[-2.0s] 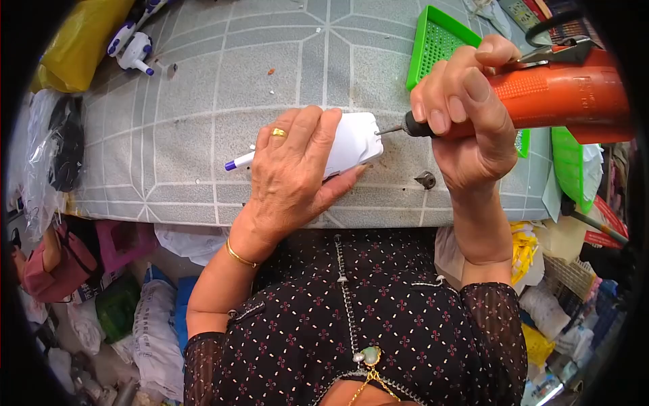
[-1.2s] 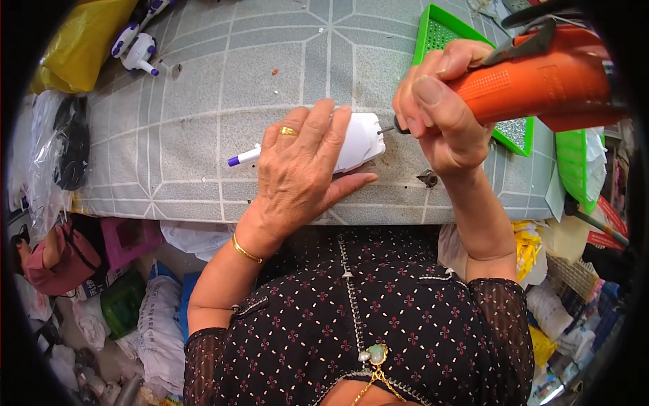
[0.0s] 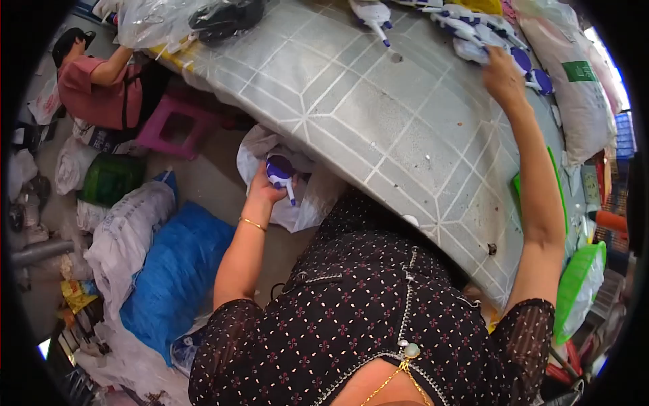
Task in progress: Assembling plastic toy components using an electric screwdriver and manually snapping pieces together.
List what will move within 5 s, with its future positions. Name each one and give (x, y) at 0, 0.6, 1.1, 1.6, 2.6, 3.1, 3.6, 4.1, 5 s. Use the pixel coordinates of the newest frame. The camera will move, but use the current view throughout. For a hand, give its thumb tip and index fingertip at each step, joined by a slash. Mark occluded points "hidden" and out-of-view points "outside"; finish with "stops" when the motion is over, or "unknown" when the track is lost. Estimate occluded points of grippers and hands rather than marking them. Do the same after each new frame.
white and purple toy walkie-talkie: (475, 49) (453, 117) (442, 178) (424, 170) (424, 172) (428, 176) (436, 179) (474, 209) (468, 182)
white plastic battery cover: hidden hidden hidden hidden hidden hidden (567, 214) (534, 261) (478, 205)
white plastic battery cover: hidden hidden hidden hidden hidden hidden hidden (522, 248) (424, 61)
left hand: (264, 159)/(282, 157) (339, 118)/(381, 136) (431, 142)/(460, 167) (416, 135)/(448, 160) (415, 137)/(446, 162) (422, 135)/(451, 163) (426, 140)/(455, 164) (462, 166)/(483, 190) (444, 145)/(475, 160)
right hand: (488, 61)/(486, 46) (445, 153)/(440, 137) (591, 311)/(597, 308) (587, 209)/(597, 213) (529, 255)/(536, 246) (567, 203)/(574, 196) (573, 214)/(576, 216) (540, 261)/(548, 265) (460, 237)/(487, 188)

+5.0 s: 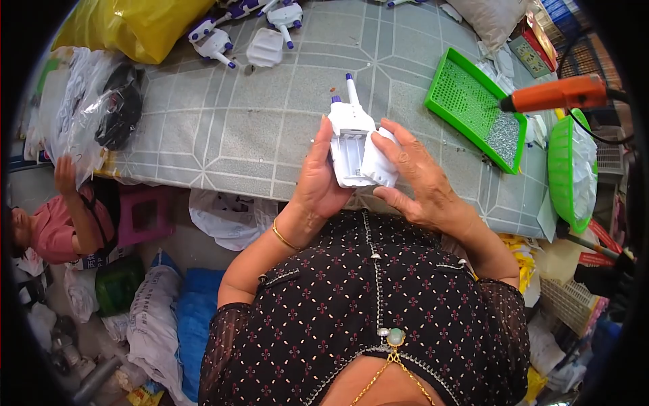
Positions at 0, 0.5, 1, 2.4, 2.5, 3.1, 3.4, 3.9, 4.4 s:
orange electric screwdriver: (556, 95) (556, 95) (556, 95) (556, 95) (556, 95) (556, 95) (556, 95) (571, 98) (551, 93)
white and purple toy walkie-talkie: (351, 144) (358, 147) (355, 142) (344, 129) (344, 129) (376, 145) (369, 136) (374, 139) (374, 138)
white plastic battery cover: (380, 157) (362, 162) (359, 155) (352, 142) (350, 142) (390, 151) (385, 139) stops
left hand: (316, 121)/(359, 113) (334, 124)/(370, 122) (334, 123)/(363, 118) (320, 117)/(349, 108) (320, 117)/(349, 107) (392, 161)/(397, 108) (386, 161)/(383, 120) (391, 162)/(386, 119) unknown
right hand: (383, 196)/(376, 137) (384, 192)/(369, 149) (383, 185)/(369, 149) (361, 176)/(359, 138) (359, 173)/(359, 135) (396, 166)/(388, 133) (555, 180)/(567, 182) (528, 81)/(535, 78) (507, 81)/(514, 85)

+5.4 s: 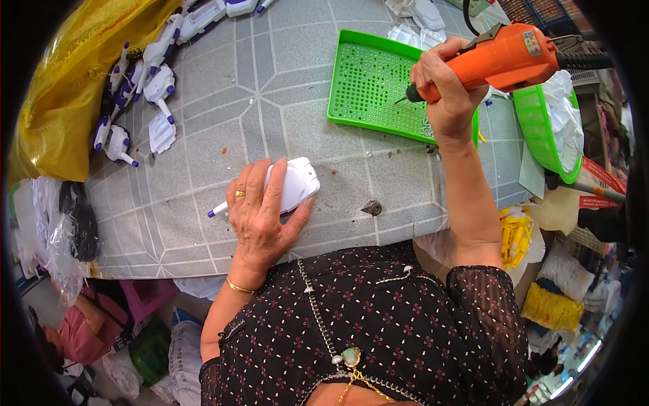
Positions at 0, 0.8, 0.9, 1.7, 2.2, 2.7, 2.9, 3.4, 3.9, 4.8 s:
orange electric screwdriver: (487, 63) (344, 146) (342, 145) (365, 137) (376, 139) (372, 134) (354, 138) (490, 41) (518, 10) (518, 10)
white and purple toy walkie-talkie: (281, 187) (278, 188) (278, 188) (278, 188) (279, 189) (278, 188) (277, 185) (194, 233) (206, 270) hidden
white and purple toy walkie-talkie: (158, 84) (158, 84) (158, 84) (158, 84) (158, 84) (158, 84) (158, 84) (158, 84) (158, 84) (206, 220)
white plastic battery cover: (297, 181) (299, 180) (299, 180) (300, 179) (300, 180) (302, 179) (302, 176) (204, 216) hidden hidden
left hand: (304, 200)/(282, 162) (307, 200)/(284, 161) (308, 200)/(284, 162) (307, 201)/(284, 163) (309, 200)/(285, 163) (313, 201)/(288, 161) (315, 199)/(291, 157) (223, 233)/(183, 208) (189, 276)/(192, 262) (158, 261)/(184, 222)
right hand: (429, 57)/(435, 57) (339, 146)/(350, 110) (337, 144)/(347, 109) (347, 141)/(351, 105) (343, 148)/(346, 114) (305, 152)/(326, 137) (280, 172)/(311, 153) (443, 27)/(444, 2) (173, 102)/(206, 84) (174, 132)/(169, 124)

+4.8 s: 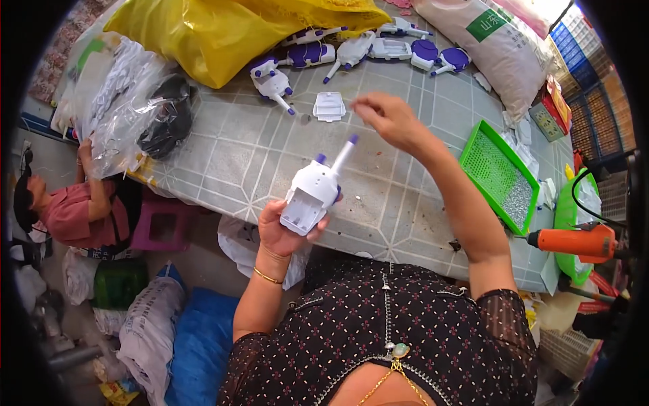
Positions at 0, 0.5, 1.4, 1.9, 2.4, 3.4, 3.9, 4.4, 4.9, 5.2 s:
white and purple toy walkie-talkie: (310, 196) (309, 175) (319, 175) (316, 176) (319, 175) (317, 173) (306, 167) (297, 156) (364, 184) (378, 192)
white plastic battery cover: (329, 106) (352, 112) (336, 194) (336, 197) (337, 197) (336, 195) (328, 191) (321, 185) (387, 217) (394, 222)
thin yellow string: hidden hidden (451, 138) (451, 138) (451, 138) (454, 226) hidden hidden hidden hidden
left hand: (277, 195)/(322, 181) (279, 179)/(306, 157) (310, 186)/(334, 164) (315, 185)/(341, 164) (319, 184)/(344, 165) (318, 185)/(342, 164) (313, 184)/(340, 165) (311, 179)/(339, 159) (375, 207)/(394, 183) (368, 195)/(390, 183)
right hand: (359, 114)/(353, 106) (357, 124)/(352, 112) (426, 209)/(420, 186) (495, 256)/(495, 254) (470, 296)/(471, 300) (457, 282)/(459, 284) (461, 332)/(460, 337) (517, 236)/(517, 234) (441, 255)/(449, 227) (408, 253)/(405, 216)

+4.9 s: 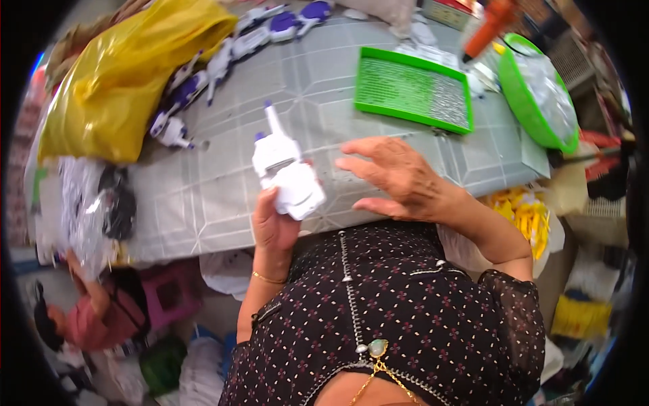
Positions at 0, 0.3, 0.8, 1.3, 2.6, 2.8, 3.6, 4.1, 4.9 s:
orange electric screwdriver: (489, 28) (489, 28) (489, 28) (489, 28) (489, 28) (489, 28) (489, 28) (489, 28) (465, 48)
white and purple toy walkie-talkie: (285, 171) (285, 173) (288, 174) (286, 177) (294, 175) (293, 174) (304, 171) (310, 163) (307, 166)
white plastic battery cover: (298, 190) (299, 191) (302, 191) (299, 191) (304, 189) (304, 185) (319, 166) (323, 157) (321, 160)
left hand: (272, 188)/(289, 157) (262, 181)/(283, 158) (262, 178)/(286, 156) (268, 188)/(288, 159) (279, 189)/(296, 160) (281, 189)/(294, 158) (318, 177)/(293, 146) (329, 184)/(310, 149) (328, 179)/(307, 144)
right hand: (362, 197)/(346, 166) (330, 213)/(294, 181) (326, 213)/(299, 183) (324, 211)/(298, 180) (326, 211)/(307, 187) (328, 209)/(303, 184) (345, 173)/(322, 151) (353, 164)/(346, 143) (447, 62)/(452, 41)

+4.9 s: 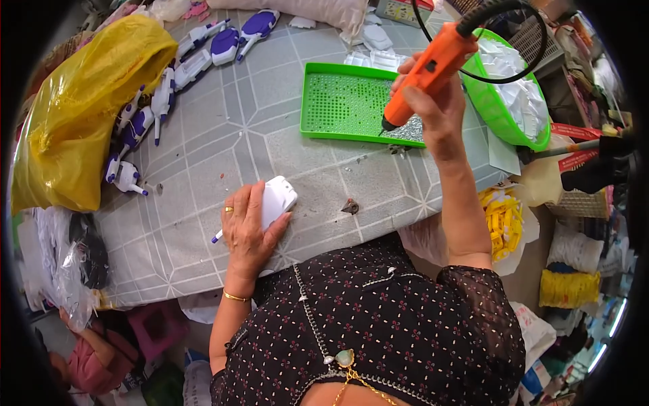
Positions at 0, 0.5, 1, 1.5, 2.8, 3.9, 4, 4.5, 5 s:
orange electric screwdriver: (431, 73) (399, 59) (393, 61) (401, 63) (290, 143) (298, 133) (309, 131) (453, 77) (462, 11)
white and purple toy walkie-talkie: (264, 206) (267, 205) (267, 206) (267, 207) (266, 207) (267, 206) (266, 206) (264, 206) (204, 306)
left hand: (286, 215)/(260, 183) (287, 217)/(261, 183) (286, 218)/(261, 183) (285, 219)/(262, 186) (289, 217)/(263, 183) (294, 216)/(270, 181) (292, 213)/(272, 179) (290, 214)/(270, 182) (209, 305)/(194, 306)
right hand: (408, 85)/(415, 56) (355, 71)/(368, 55) (357, 68)/(366, 58) (369, 66)/(375, 61) (287, 156)/(289, 129) (266, 168)/(283, 149) (270, 169)/(288, 150) (407, 66)/(420, 51) (278, 116)/(278, 108)

